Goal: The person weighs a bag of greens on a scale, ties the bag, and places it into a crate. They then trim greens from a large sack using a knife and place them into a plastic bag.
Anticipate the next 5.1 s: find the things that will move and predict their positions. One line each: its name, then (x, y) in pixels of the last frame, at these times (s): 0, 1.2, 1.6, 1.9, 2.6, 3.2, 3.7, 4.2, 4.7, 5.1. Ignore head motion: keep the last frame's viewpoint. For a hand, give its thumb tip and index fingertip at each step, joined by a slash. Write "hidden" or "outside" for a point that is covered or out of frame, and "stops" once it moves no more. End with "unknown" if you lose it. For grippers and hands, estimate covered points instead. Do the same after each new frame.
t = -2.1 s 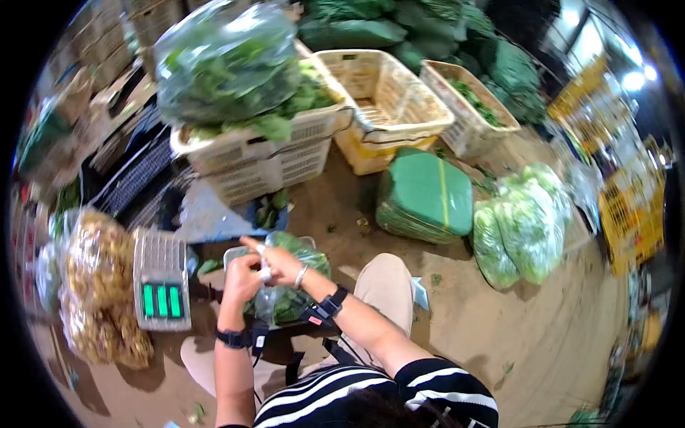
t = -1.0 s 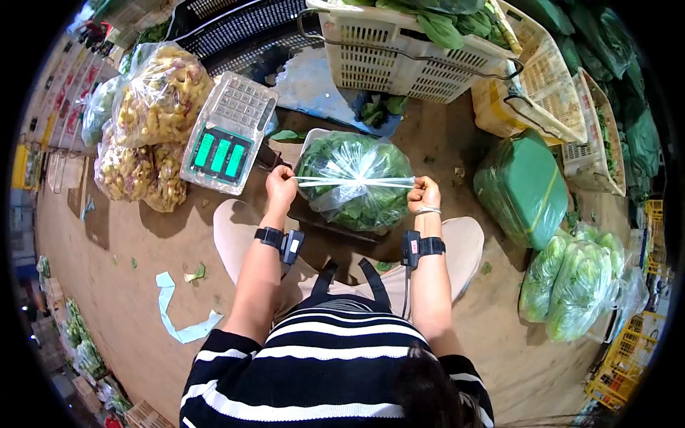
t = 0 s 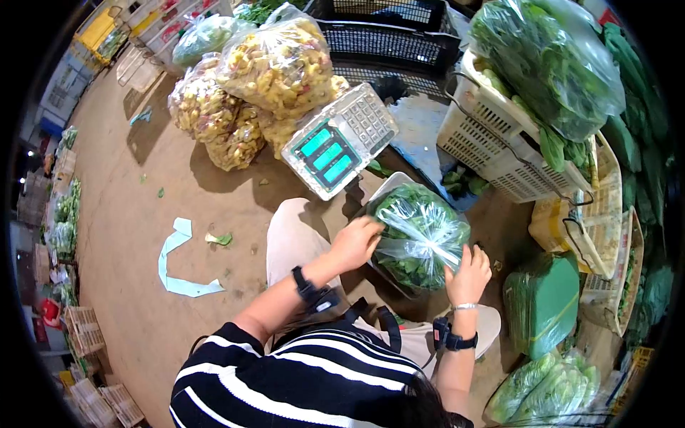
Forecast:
small knotted clear bag of greens: (420, 235) (504, 260) (513, 260) (500, 263) stops
left hand: (381, 238)/(383, 226) (464, 265)/(458, 262) (459, 262)/(457, 259) (466, 204)/(467, 203) unknown
right hand: (457, 262)/(471, 249) (530, 282)/(525, 281) (490, 262)/(504, 255) (492, 257)/(496, 251) outside outside outside outside outside (536, 403)/(530, 406)

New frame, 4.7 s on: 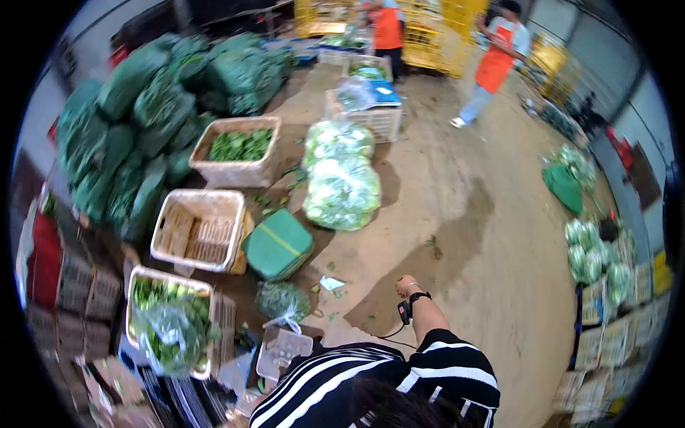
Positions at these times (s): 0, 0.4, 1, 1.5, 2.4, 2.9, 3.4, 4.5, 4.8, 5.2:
large open clear bag of greens: (171, 334) (171, 334) (158, 324) (161, 342) (165, 342) (141, 392) outside hidden hidden hidden
knife with yellow handle: (202, 296) (202, 296) (202, 296) (202, 296) (233, 288) (189, 303) outside hidden hidden hidden
left hand: (268, 395)/(270, 396) outside (248, 375)/(251, 376) (350, 417)/(353, 417) (155, 342)/(156, 344) outside/(145, 427) unknown
right hand: (391, 289)/(391, 290) (338, 301)/(341, 303) (171, 346)/(162, 336) (171, 339)/(166, 336) (241, 300)/(245, 297) (197, 319)/(198, 314) outside unknown

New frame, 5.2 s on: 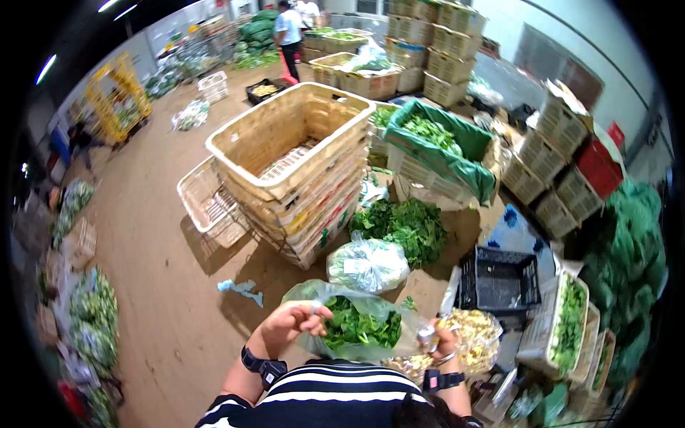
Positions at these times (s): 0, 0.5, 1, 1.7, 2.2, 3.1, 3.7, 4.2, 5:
large open clear bag of greens: (359, 323) (403, 247) (467, 199) (516, 152) (514, 105) (491, 117) (489, 95) (399, 49) (341, 124)
knife with yellow handle: (442, 310) (501, 242) (549, 221) (563, 143) (547, 79) (508, 87) (515, 66) (438, 15) (366, 80)
left hand: (294, 323)/(334, 316) (344, 207)/(355, 223) (435, 158)/(439, 172) (491, 126)/(493, 140) (492, 90)/(499, 98) (499, 119)/(499, 125) (469, 62)/(469, 66) outside (309, 100)/(302, 105)
right hand: (432, 326)/(426, 325) (474, 277)/(473, 276) (532, 241)/(528, 244) (561, 162)/(560, 162) (548, 89)/(546, 87) (509, 102)/(509, 103) (517, 69)/(512, 67) (439, 7)/(434, 6) (356, 84)/(357, 82)

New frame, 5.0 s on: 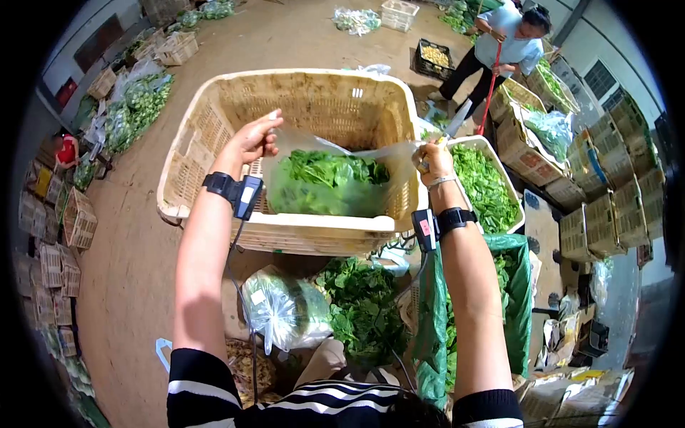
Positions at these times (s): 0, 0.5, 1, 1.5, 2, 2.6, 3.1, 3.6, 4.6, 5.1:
large open clear bag of greens: (332, 180) (327, 174) (360, 160) stops
knife with yellow handle: (424, 158) (476, 185) (494, 344) (513, 345) (486, 348) (475, 339) (502, 309) (491, 304) (497, 344) (486, 315)
handful of loose green leaves: hidden hidden hidden hidden hidden (461, 342) (474, 323) (442, 318) hidden hidden
handful of leaf scraps: hidden hidden hidden hidden hidden hidden hidden hidden (495, 337) (482, 318)
left hand: (280, 118)/(282, 112) (271, 142)/(270, 136) (371, 194)/(366, 182) (389, 300)/(384, 291) (413, 323)/(414, 316) (471, 359)/(478, 338) (474, 341)/(490, 315) (432, 328)/(436, 302) (495, 336)/(498, 325) (479, 323)/(484, 309)
right hand: (421, 144)/(427, 141) (453, 207)/(454, 204) (478, 357)/(480, 358) (498, 357)/(499, 359) (472, 352)/(469, 357) (466, 341)/(461, 337) (488, 324)/(489, 314) (482, 317)/(480, 318) (494, 336)/(494, 332) (479, 329)/(480, 322)

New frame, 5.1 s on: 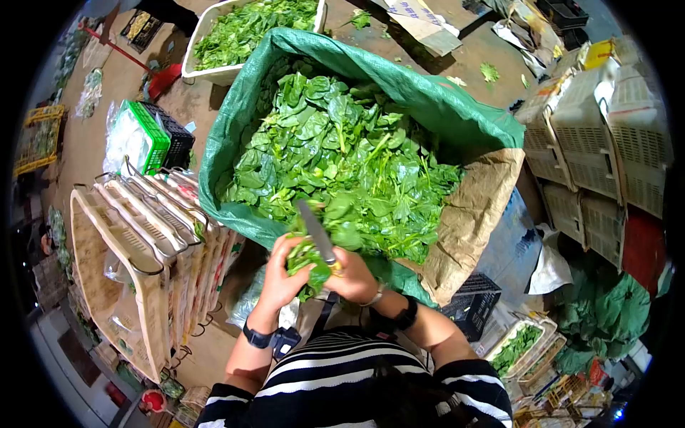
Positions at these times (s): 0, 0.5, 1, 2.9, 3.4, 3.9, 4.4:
knife with yellow handle: (319, 238) (283, 247) (354, 106) hidden (339, 223) (395, 200) (492, 204)
handful of leaf scraps: (310, 255) (295, 284) hidden hidden hidden hidden hidden
large bunch of leafy greens: hidden hidden (318, 124) (314, 147) (304, 149) (342, 176) (342, 176)
left hand: (311, 266)/(302, 241) (282, 295)/(267, 269) (286, 97)/(270, 104) (272, 164)/(275, 138) (263, 211)/(266, 188) (316, 165)/(313, 147) (307, 160)/(303, 147)
right hand: (318, 275)/(318, 258) (308, 274)/(300, 256) (349, 131)/(359, 130) (333, 167)/(324, 152) (367, 222)/(360, 210) (404, 225)/(406, 217) (484, 226)/(496, 212)

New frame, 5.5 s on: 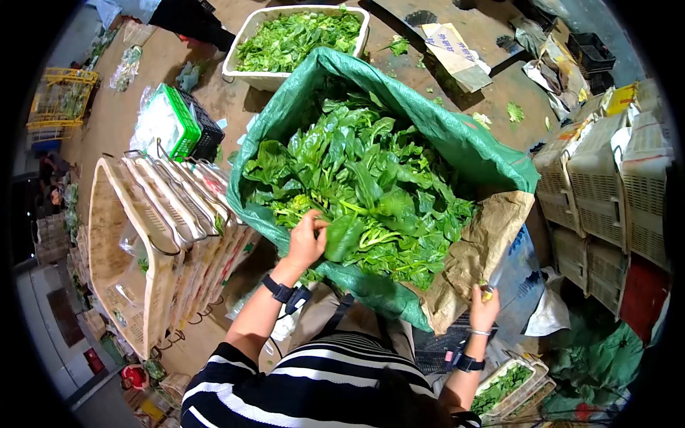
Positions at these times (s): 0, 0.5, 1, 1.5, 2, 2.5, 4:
knife with yellow handle: (489, 287) (477, 266) (449, 258) (419, 250) (311, 228) (298, 264) hidden
leafy green stalk: hidden (378, 196) (379, 224) (380, 212) (321, 295) (294, 312) hidden
left hand: (321, 225)/(319, 212) (363, 194)/(348, 198) (363, 216)/(347, 217) (353, 219)/(345, 214) (312, 274)/(306, 265) (290, 305)/(286, 291) (271, 299)/(274, 300)
right hand: (475, 287)/(483, 285) (464, 290)/(473, 283) (441, 282)/(451, 270) (413, 276)/(426, 266) (320, 258)/(331, 252) (294, 286)/(297, 285) (324, 183)/(324, 168)

